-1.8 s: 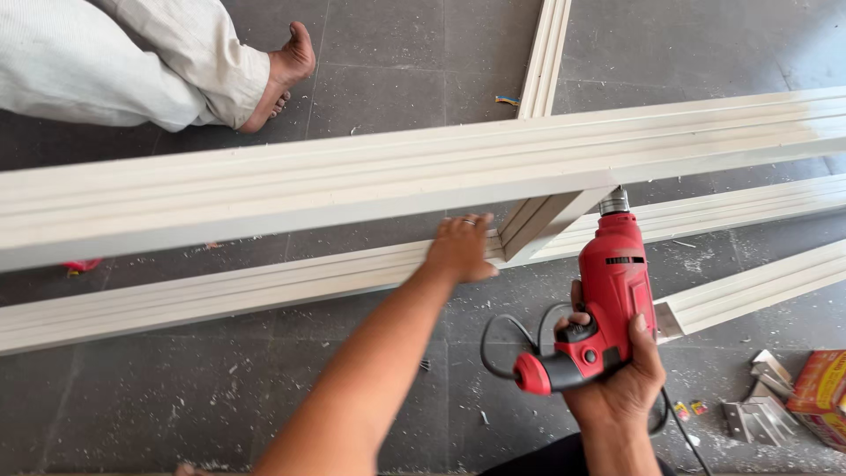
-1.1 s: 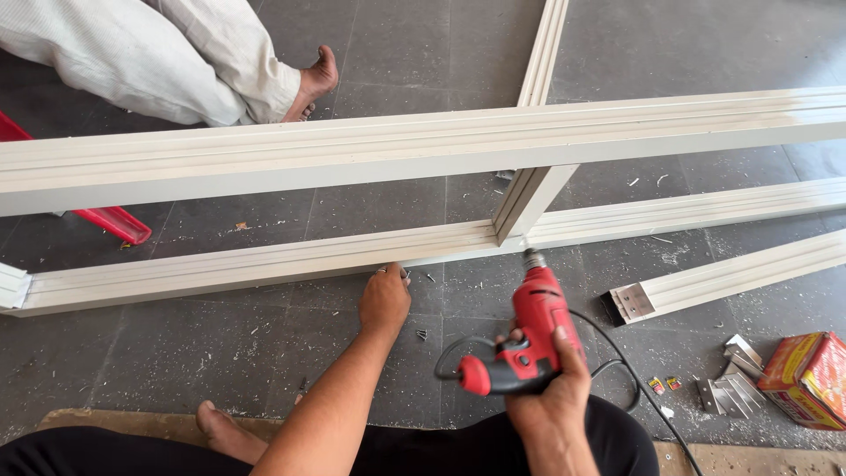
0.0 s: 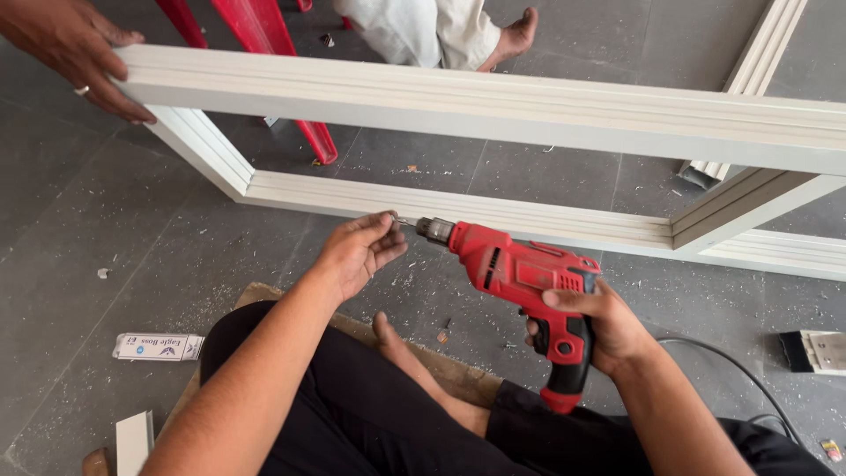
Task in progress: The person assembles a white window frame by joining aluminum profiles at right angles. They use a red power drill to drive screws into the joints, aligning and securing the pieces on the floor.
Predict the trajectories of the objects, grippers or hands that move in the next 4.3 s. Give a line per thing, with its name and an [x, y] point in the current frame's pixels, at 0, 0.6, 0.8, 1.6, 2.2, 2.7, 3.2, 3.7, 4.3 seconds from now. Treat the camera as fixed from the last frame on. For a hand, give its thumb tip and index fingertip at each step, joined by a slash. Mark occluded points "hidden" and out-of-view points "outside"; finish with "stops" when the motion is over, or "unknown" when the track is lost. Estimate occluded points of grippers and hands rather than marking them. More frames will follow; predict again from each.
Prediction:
red power drill: [529, 278] [473, 269] [472, 266] [485, 276] [477, 277] [442, 243] [394, 222] [381, 215] [357, 209]
small metal screw: [400, 219] [366, 216] [364, 207] [372, 224] [371, 217] [337, 204] [295, 195] [285, 190] [266, 186]
left hand: [386, 218]/[396, 219] [350, 211]/[365, 211] [347, 206]/[363, 206] [360, 236]/[362, 233] [220, 172]/[204, 163] [233, 208]/[221, 174] [245, 209]/[246, 180] [242, 212]/[243, 181] [237, 207]/[239, 179]
right hand: [549, 299]/[530, 277] [485, 296]/[482, 273] [482, 291]/[480, 272] [498, 291]/[493, 283] [485, 288]/[494, 270] [452, 252]/[452, 249] [400, 221]/[404, 231] [384, 215]/[394, 221] [362, 208]/[365, 219]

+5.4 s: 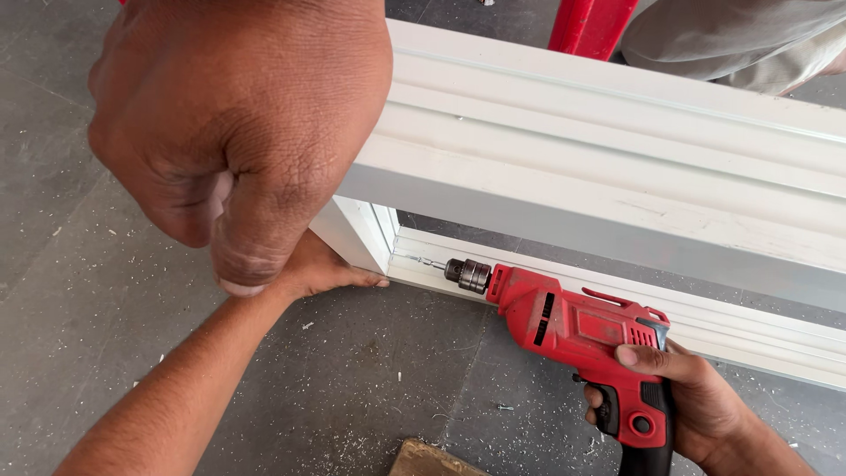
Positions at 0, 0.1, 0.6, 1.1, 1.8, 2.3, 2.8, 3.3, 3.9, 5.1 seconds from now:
red power drill: [584, 331] [584, 330] [575, 323] [571, 324] [548, 327] [563, 298] [557, 300] [546, 312] [538, 299] [590, 373]
small metal screw: [414, 258] [412, 258] [399, 256] [394, 262] [384, 266] [387, 260] [382, 269] [377, 271] [381, 252] hidden
left hand: [385, 295]/[360, 220] [385, 293]/[365, 222] [385, 294]/[364, 220] [384, 293]/[369, 224] [374, 296]/[366, 243] [373, 299]/[361, 243] [372, 305]/[363, 246] [367, 304]/[359, 244] [369, 286]/[363, 232] [375, 292]/[365, 275]
right hand: [623, 348]/[585, 341] [621, 344]/[584, 338] [613, 340]/[576, 331] [602, 343]/[566, 341] [573, 351]/[548, 336] [593, 304]/[565, 310] [593, 312]/[566, 310] [578, 338]/[565, 332] [565, 323]/[546, 301] [640, 470]/[610, 333]

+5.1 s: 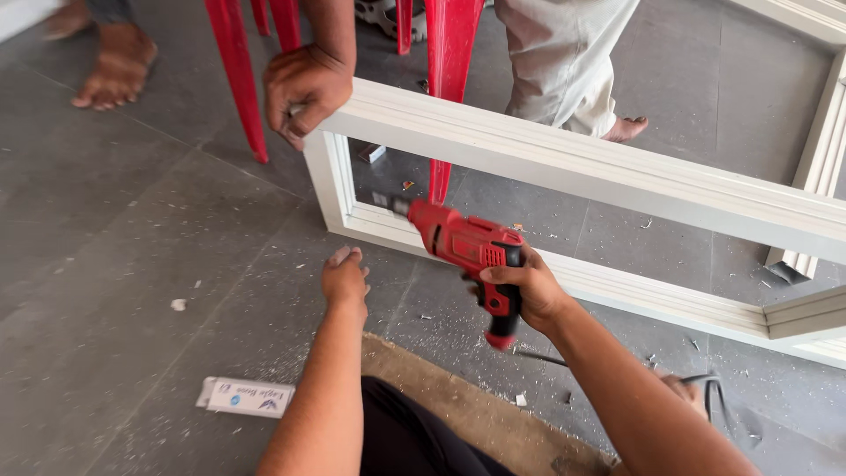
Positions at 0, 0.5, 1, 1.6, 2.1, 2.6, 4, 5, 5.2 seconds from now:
red power drill: [468, 246] [406, 261] [466, 275] [444, 255] [444, 253] [452, 249] [446, 269] [438, 262] [435, 264]
small metal screw: hidden [297, 210] [371, 230] [343, 237] stops
left hand: [359, 253]/[351, 249] [321, 224]/[368, 214] [367, 243]/[336, 241] [346, 234]/[307, 234] [341, 234]/[307, 233] [341, 241]/[307, 235] [344, 238]/[315, 235] stops
right hand: [487, 278]/[481, 234] [455, 316]/[436, 247] [482, 276]/[466, 282] [463, 251]/[450, 257] [464, 251]/[452, 256] [466, 232]/[452, 243] [459, 266]/[446, 276] [450, 261]/[444, 267] [450, 263]/[441, 264]

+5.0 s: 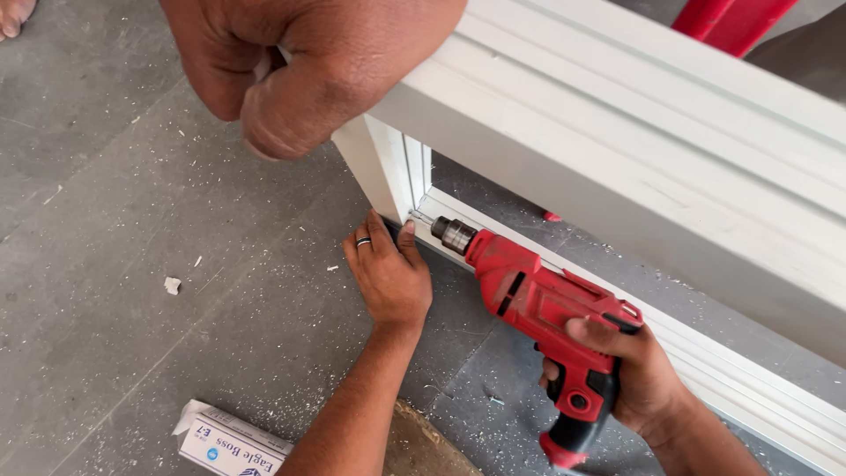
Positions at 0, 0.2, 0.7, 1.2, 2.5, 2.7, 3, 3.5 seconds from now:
red power drill: [546, 308] [540, 312] [603, 333] [620, 373] [556, 349] [568, 317] [560, 295] [564, 296]
small metal screw: [412, 213] [410, 214] [403, 197] [403, 197] [403, 197] hidden hidden hidden
small metal screw: [496, 399] [496, 399] [479, 353] [462, 307] [428, 249] [435, 222] [436, 203] [447, 218]
left hand: [409, 226]/[370, 211] [410, 228]/[374, 212] [475, 355]/[470, 345] [444, 281]/[435, 277] [414, 235]/[427, 230] [430, 222]/[442, 210] [432, 212]/[435, 194] [447, 232]/[434, 213]
right hand: [570, 322]/[549, 312] [571, 329]/[547, 307] [635, 361]/[597, 330] [654, 411]/[607, 375] [586, 376]/[556, 350] [598, 339]/[562, 319] [592, 309]/[555, 297] [595, 309]/[550, 296]

